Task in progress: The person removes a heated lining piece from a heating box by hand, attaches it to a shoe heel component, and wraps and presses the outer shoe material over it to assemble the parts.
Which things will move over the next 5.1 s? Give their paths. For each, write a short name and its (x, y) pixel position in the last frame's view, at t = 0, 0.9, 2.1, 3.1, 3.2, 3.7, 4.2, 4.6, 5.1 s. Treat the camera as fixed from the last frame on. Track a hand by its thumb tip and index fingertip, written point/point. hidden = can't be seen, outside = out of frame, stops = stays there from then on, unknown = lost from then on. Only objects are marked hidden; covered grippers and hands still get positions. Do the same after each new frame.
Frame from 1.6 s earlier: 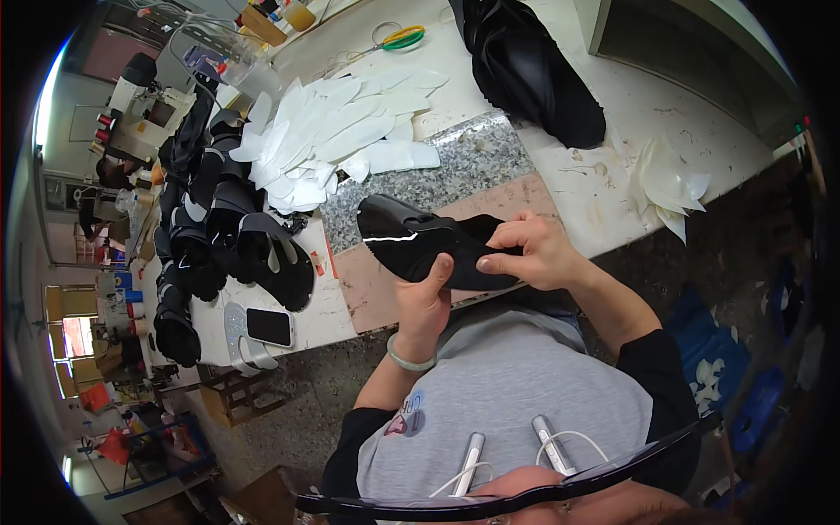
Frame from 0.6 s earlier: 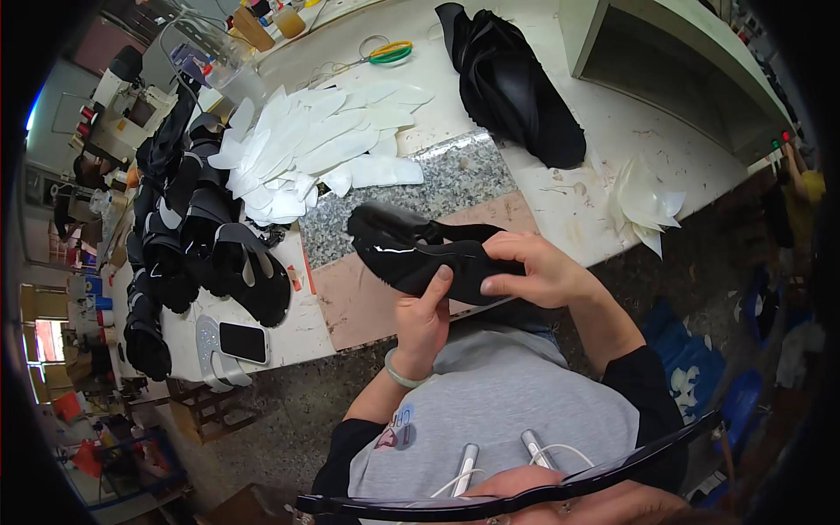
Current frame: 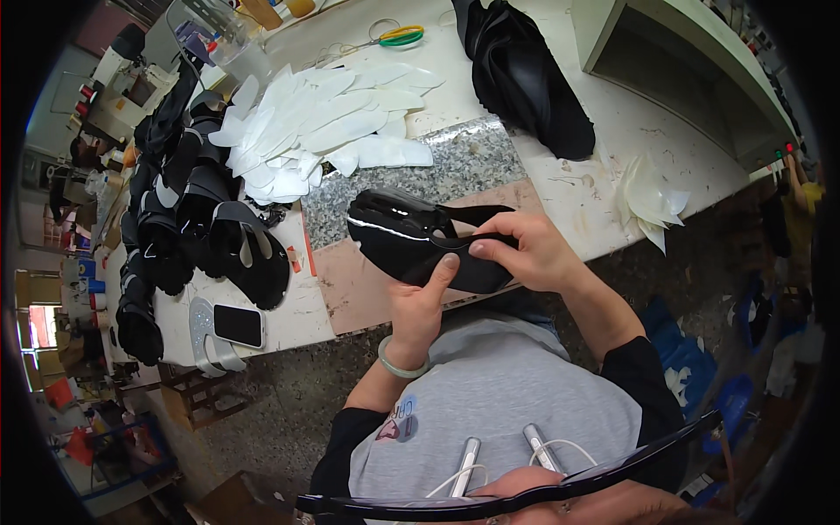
left hand: (449, 258)/(445, 243) (401, 252)/(410, 230) (431, 331)/(441, 295) (462, 331)/(466, 339) (461, 328)/(465, 338) (457, 323)/(453, 343) (470, 328)/(473, 301) (474, 322)/(477, 298) (411, 273)/(459, 271)
right hand: (479, 263)/(478, 250) (478, 253)/(480, 242) (485, 309)/(470, 290) (481, 321)/(471, 305) (478, 316)/(475, 307) (467, 264)/(471, 260) (456, 262)/(452, 254) (437, 183)/(431, 174) (455, 293)/(448, 281)

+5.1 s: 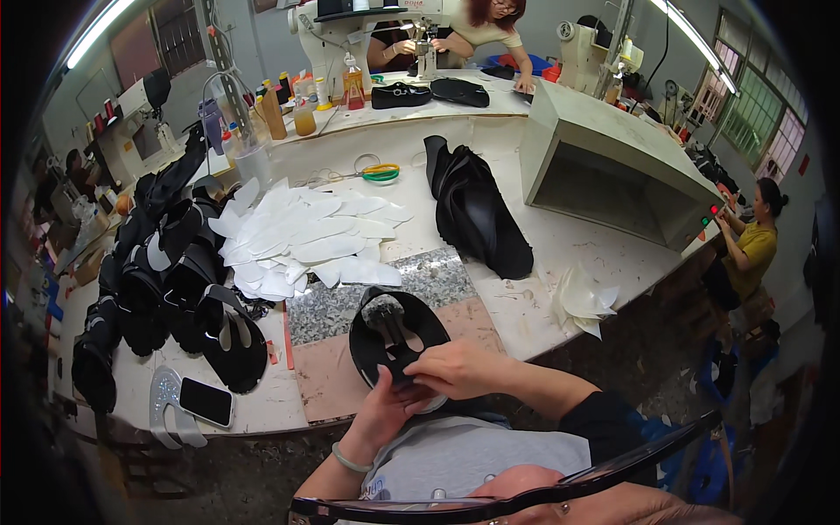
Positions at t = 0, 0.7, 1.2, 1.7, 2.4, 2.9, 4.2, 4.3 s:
black patent shoe upper: (396, 344) (390, 359) (383, 353) stops
left hand: (382, 369)/(421, 371) (400, 386)/(394, 367) (387, 381)/(386, 370) (387, 383)/(388, 376) (367, 382)/(350, 373) (370, 382)/(350, 372) (361, 412)/(365, 368) (369, 422)/(372, 374)
right hand: (421, 382)/(415, 373) (415, 367)/(381, 353) (396, 364)/(373, 337) (398, 371)/(383, 352) (393, 367)/(394, 352) (394, 366)/(398, 351) (409, 420)/(384, 401) (412, 414)/(386, 397)

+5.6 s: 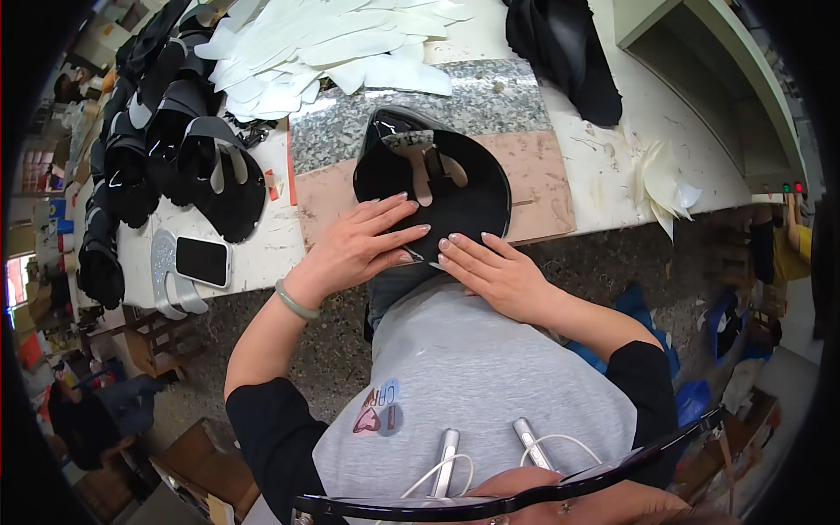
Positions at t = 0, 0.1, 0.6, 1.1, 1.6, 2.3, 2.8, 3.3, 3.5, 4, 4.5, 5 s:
black patent shoe upper: (433, 186) (435, 186) (435, 183) (434, 174) (433, 177) (429, 174) (422, 176) (424, 181) (418, 185) (411, 190) (402, 194) (389, 197)
left hand: (407, 258)/(425, 229) (411, 256)/(430, 228) (406, 242)/(419, 216) (380, 183)/(355, 147) (362, 165)/(346, 134) (359, 210)/(349, 176) (361, 221)/(347, 185) (355, 233)/(331, 184) (356, 223)/(328, 170) (352, 225)/(335, 188) (337, 241)/(306, 188) (318, 226)/(294, 183)
right hand: (472, 291)/(448, 256) (475, 287)/(457, 246) (468, 244)/(466, 223) (440, 269)/(434, 223) (425, 286)/(416, 225) (374, 219)/(382, 201) (376, 221)/(377, 215) (399, 196)/(402, 194) (391, 205)/(393, 202) (374, 230)/(383, 227) (370, 265)/(375, 255) (379, 266)/(354, 237)

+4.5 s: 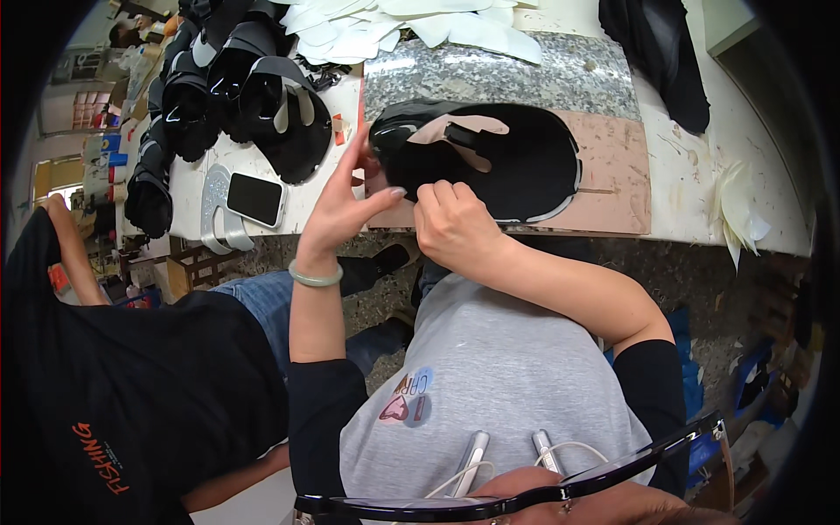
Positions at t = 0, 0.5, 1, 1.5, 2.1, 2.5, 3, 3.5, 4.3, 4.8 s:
black patent shoe upper: (475, 157) (460, 158) (463, 167) (488, 114) (550, 101) (563, 133) (551, 150) (542, 127) (538, 110) (506, 125)
left hand: (398, 196)/(373, 137) (380, 179)/(360, 131) (383, 185)/(363, 142) (426, 161)/(437, 152) (468, 67)/(473, 85) (470, 97)/(510, 106) (511, 103)/(527, 98) (497, 94)/(505, 78) (513, 109)/(514, 79) (464, 84)/(471, 67)
right hand: (430, 227)/(437, 217) (440, 229)/(417, 194) (455, 274)/(425, 219) (545, 185)/(538, 154) (620, 77)/(609, 75) (612, 78)/(596, 76) (614, 99)/(571, 104) (603, 88)/(573, 89) (560, 122)/(581, 94) (530, 150)/(548, 111)

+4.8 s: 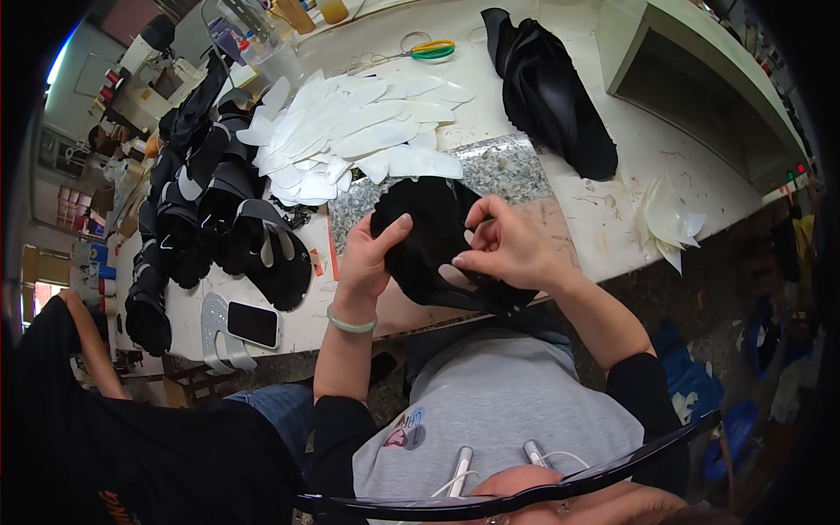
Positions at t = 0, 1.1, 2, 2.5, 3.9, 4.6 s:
black patent shoe upper: (442, 245) (462, 241) (445, 230) (455, 203) (524, 248) (492, 199)
left hand: (406, 221)/(410, 205) (464, 355)/(476, 306) (414, 189)/(409, 179) (434, 278)/(440, 229) (523, 266)/(534, 230) (444, 256)/(414, 230)
right hand: (463, 259)/(472, 224) (498, 274)/(504, 226) (449, 157)/(443, 146) (514, 265)/(508, 270) (572, 277)/(575, 268) (533, 211)/(537, 206)

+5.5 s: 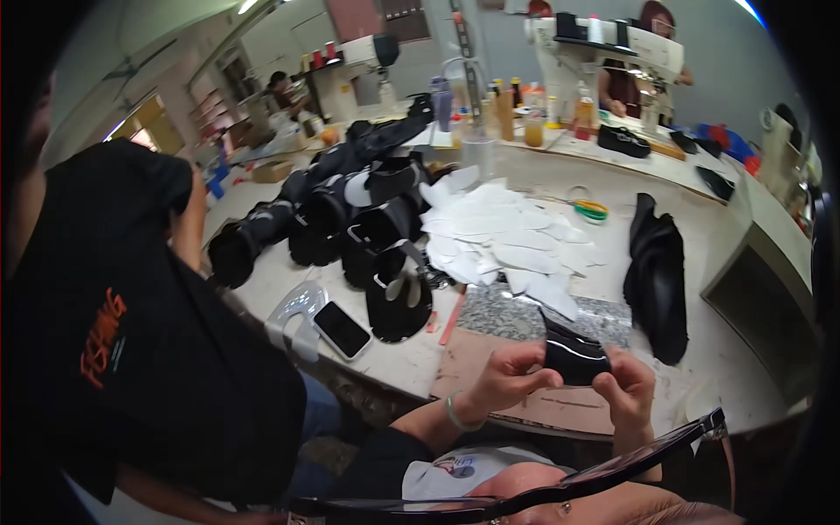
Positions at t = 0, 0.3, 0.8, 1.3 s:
left hand: (556, 381)/(562, 368) (570, 371)/(577, 345) (575, 367)/(581, 342) (565, 365)/(569, 341)
right hand: (590, 382)/(598, 389) (615, 350)/(610, 357) (622, 339)/(611, 343) (583, 358)/(584, 354)

